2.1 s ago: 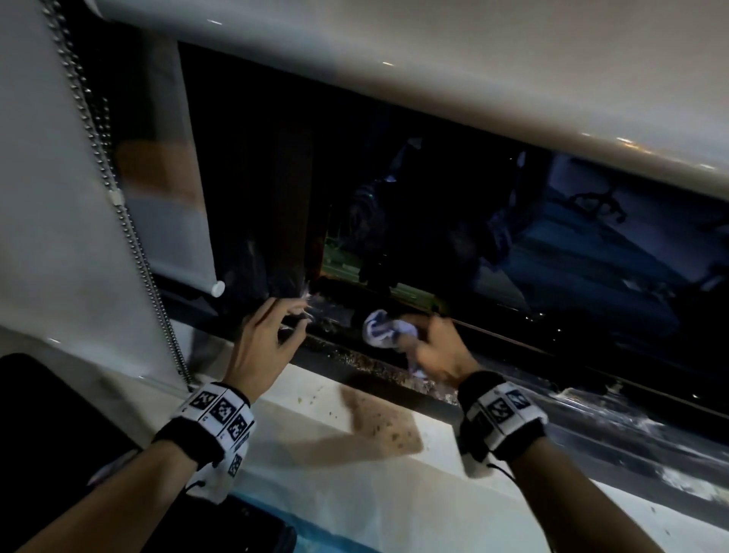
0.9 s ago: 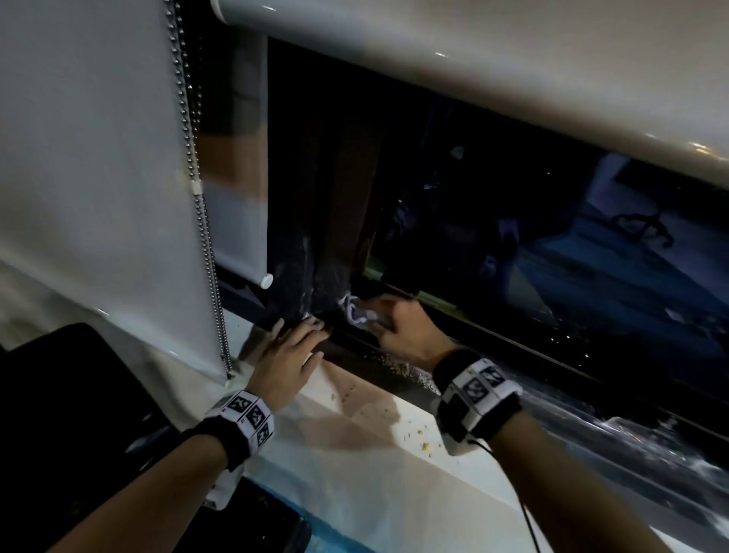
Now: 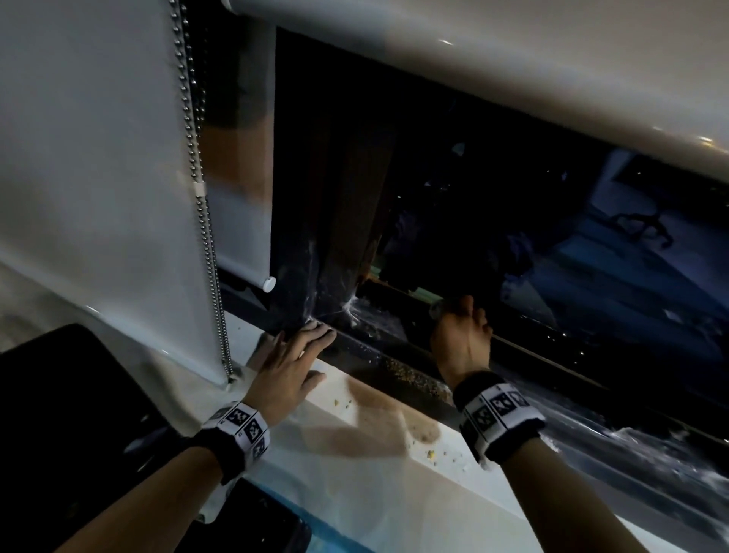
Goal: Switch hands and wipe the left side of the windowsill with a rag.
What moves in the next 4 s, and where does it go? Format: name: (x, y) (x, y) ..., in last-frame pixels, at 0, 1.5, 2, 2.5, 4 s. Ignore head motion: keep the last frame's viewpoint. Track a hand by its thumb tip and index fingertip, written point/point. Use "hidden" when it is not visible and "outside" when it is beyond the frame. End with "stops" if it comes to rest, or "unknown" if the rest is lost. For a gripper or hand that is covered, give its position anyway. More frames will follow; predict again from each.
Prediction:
light blue rag: (439, 310) (398, 279) (374, 288) (370, 294) (382, 337)
left hand: (323, 380)/(330, 333) (322, 377)/(331, 332) (318, 379)/(330, 334) (314, 381)/(328, 338) (324, 363)/(331, 334)
right hand: (443, 338)/(443, 323) (400, 292)/(392, 281) (373, 300)/(364, 296) (363, 305)/(362, 299) (398, 345)/(382, 332)

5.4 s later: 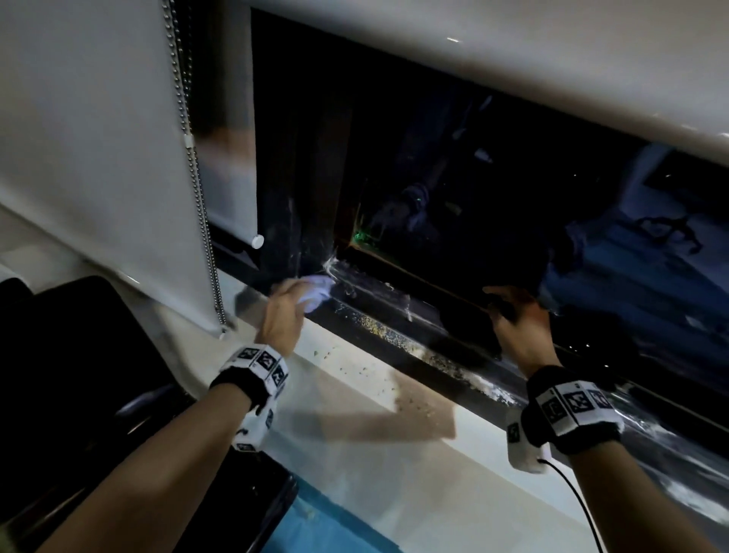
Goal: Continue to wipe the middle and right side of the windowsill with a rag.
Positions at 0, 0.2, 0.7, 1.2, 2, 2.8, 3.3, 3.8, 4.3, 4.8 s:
light blue rag: (314, 291) (309, 284) (322, 303) (311, 287) (364, 318) (389, 334) (366, 326) (376, 326) (414, 356) (429, 357)
left hand: (307, 300)/(323, 287) (312, 295)/(310, 282) (314, 314)/(322, 299) (329, 300)/(318, 291) (379, 331)/(374, 328) (384, 358)/(393, 339) (403, 336)/(387, 335) (400, 336)/(377, 315) (407, 361)/(410, 341) (441, 375)/(434, 362)
right hand: (493, 308)/(483, 292) (507, 329)/(497, 307) (505, 346)/(500, 331) (505, 341)/(499, 330) (507, 345)/(500, 328) (504, 345)/(500, 328) (582, 372)/(569, 358) (559, 374)/(550, 362) (561, 382)/(555, 366) (561, 382)/(555, 361)

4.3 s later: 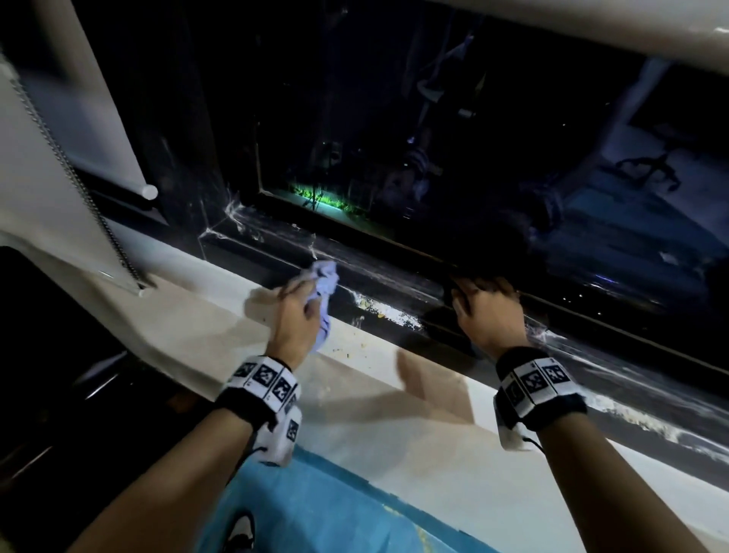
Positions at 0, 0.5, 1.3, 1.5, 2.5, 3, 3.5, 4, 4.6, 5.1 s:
light blue rag: (320, 291) (337, 291) (357, 300) (325, 286) (408, 323) (384, 312) (416, 367) (390, 310) (355, 303) (390, 310)
left hand: (311, 296)/(316, 277) (349, 307)/(345, 296) (345, 317)/(358, 297) (361, 296)/(336, 278) (422, 339)/(418, 316) (406, 330)/(399, 315) (448, 344)/(450, 345) (378, 280)/(382, 267) (341, 252)/(346, 238) (374, 256)/(380, 244)
right hand: (456, 300)/(456, 287) (455, 300)/(456, 282) (456, 295)/(453, 277) (471, 299)/(468, 279) (487, 308)/(499, 296) (488, 308)/(499, 296) (472, 349)/(480, 297) (398, 336)/(411, 305) (352, 316)/(367, 303) (351, 310)/(353, 297)

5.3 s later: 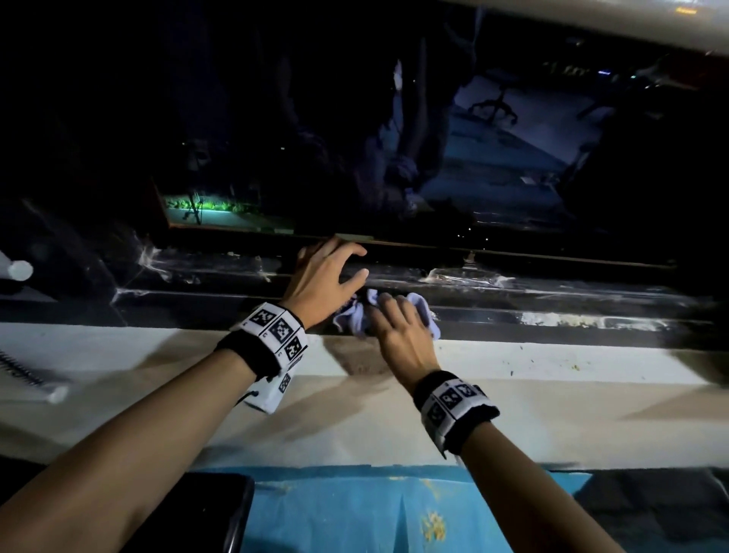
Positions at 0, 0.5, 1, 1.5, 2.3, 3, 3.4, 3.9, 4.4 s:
light blue rag: (385, 312) (432, 309) (467, 321) (452, 321) (369, 329) (259, 326) (394, 286) (336, 275) (292, 263)
left hand: (364, 268)/(362, 250) (380, 285)/(386, 265) (378, 282)/(387, 262) (376, 283)/(386, 262) (329, 342)/(334, 322) (223, 332)/(228, 304) (248, 323)/(255, 299) (240, 325)/(251, 302) (188, 332)/(190, 300)
right hand: (378, 330)/(374, 314) (414, 325)/(405, 310) (459, 317)/(467, 315) (455, 329)/(447, 311) (380, 331)/(372, 314) (274, 317)/(269, 309) (403, 263)/(412, 253) (350, 261)/(336, 254) (245, 258)/(249, 238)

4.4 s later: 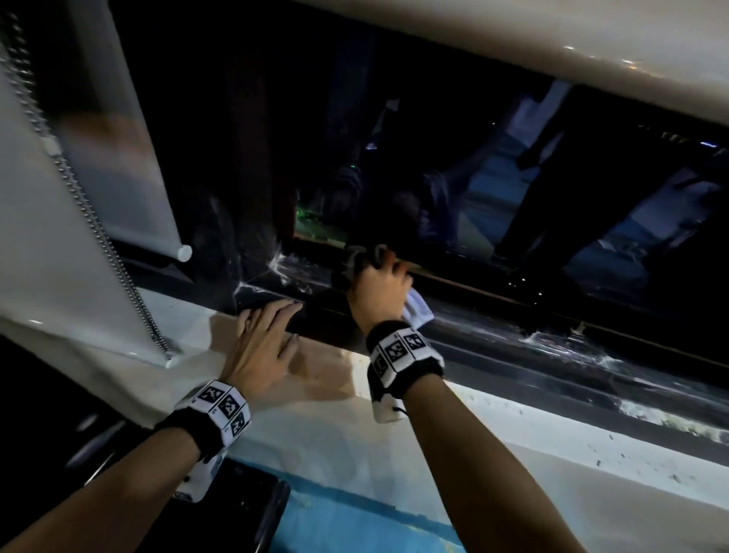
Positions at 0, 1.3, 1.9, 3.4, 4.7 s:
light blue rag: (399, 294) (284, 280) (260, 306) (287, 311) (466, 367)
left hand: (295, 337)/(300, 307) (263, 316)/(264, 296) (248, 295)/(253, 269) (283, 301)/(284, 285) (469, 373)/(472, 355)
right hand: (358, 281)/(363, 262) (292, 286)/(290, 267) (305, 308)/(287, 275) (447, 307)/(438, 290) (554, 371)/(535, 347)

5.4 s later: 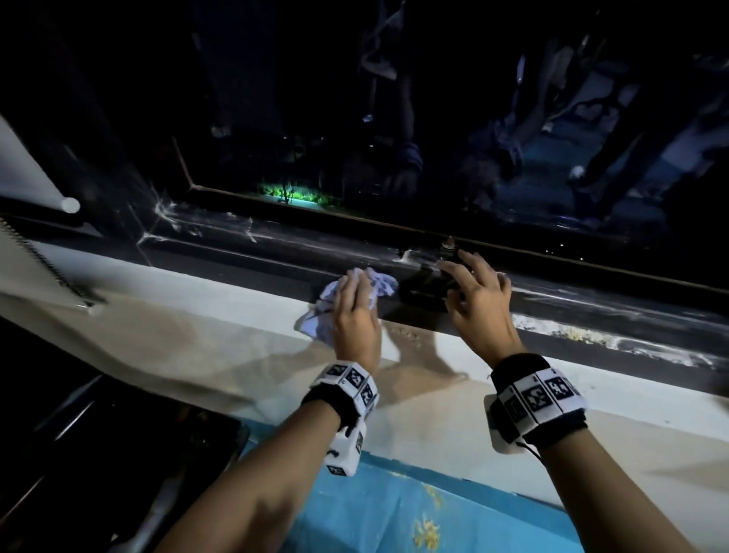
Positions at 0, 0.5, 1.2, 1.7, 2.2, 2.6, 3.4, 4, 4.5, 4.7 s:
light blue rag: (342, 301) (347, 284) (393, 285) (494, 313) (512, 335) (690, 358) (718, 360) outside outside outside
left hand: (370, 303)/(367, 276) (336, 285)/(333, 265) (379, 301)/(386, 282) (474, 324)/(482, 311) (519, 305)/(517, 296) (567, 307)/(571, 281) (546, 300)/(568, 288) stops
right hand: (455, 296)/(442, 264) (491, 299)/(478, 266) (523, 313)/(509, 286) (528, 328)/(515, 299) (508, 348)/(524, 317) (685, 358)/(721, 326) (715, 376)/outside (717, 374)/outside outside (699, 399)/(697, 357)

